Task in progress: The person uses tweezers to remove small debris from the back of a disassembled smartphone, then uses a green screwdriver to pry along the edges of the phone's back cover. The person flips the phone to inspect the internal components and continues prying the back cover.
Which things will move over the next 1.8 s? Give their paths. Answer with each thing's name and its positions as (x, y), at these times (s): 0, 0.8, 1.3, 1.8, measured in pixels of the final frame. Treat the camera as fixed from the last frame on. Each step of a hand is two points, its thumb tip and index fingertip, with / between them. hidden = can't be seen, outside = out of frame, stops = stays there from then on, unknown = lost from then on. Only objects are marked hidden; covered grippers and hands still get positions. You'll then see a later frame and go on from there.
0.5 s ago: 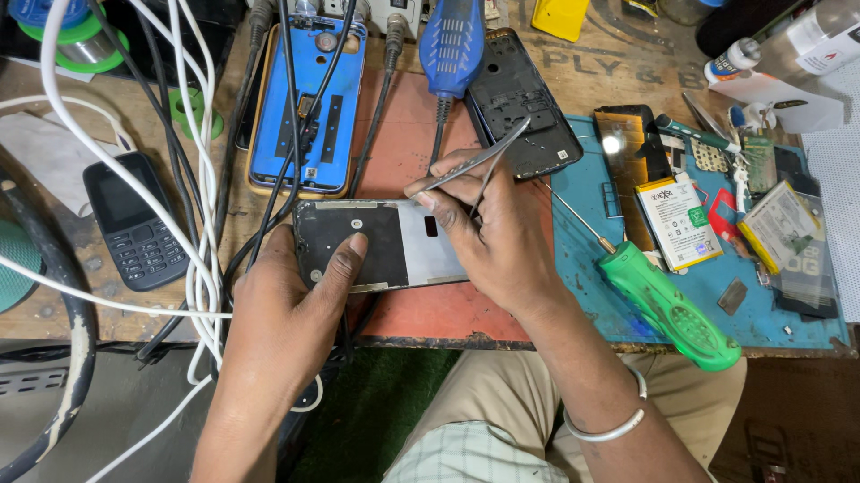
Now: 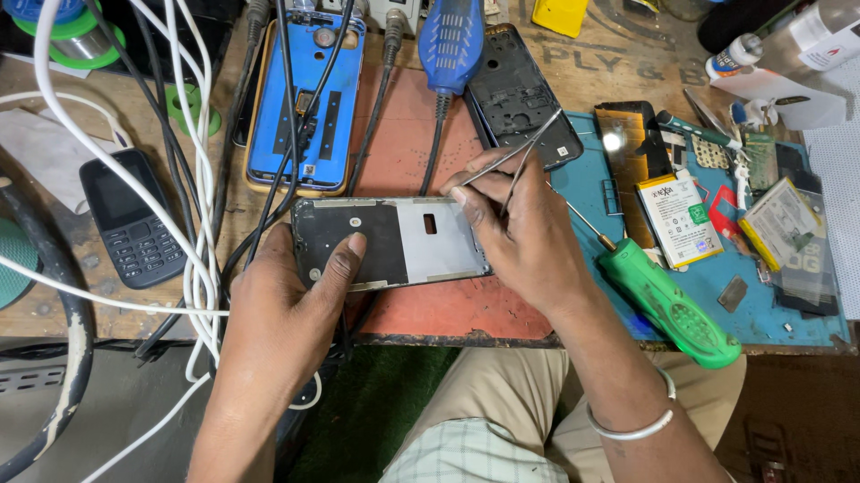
metal tweezers: (511, 154) (446, 124) (453, 127) (452, 129)
left hand: (357, 242)/(314, 271) (361, 242)/(323, 255) (363, 245)/(325, 258) (362, 248)/(322, 268)
right hand: (463, 197)/(479, 163) (392, 186)/(417, 136) (391, 191)/(418, 148) (392, 194)/(414, 155)

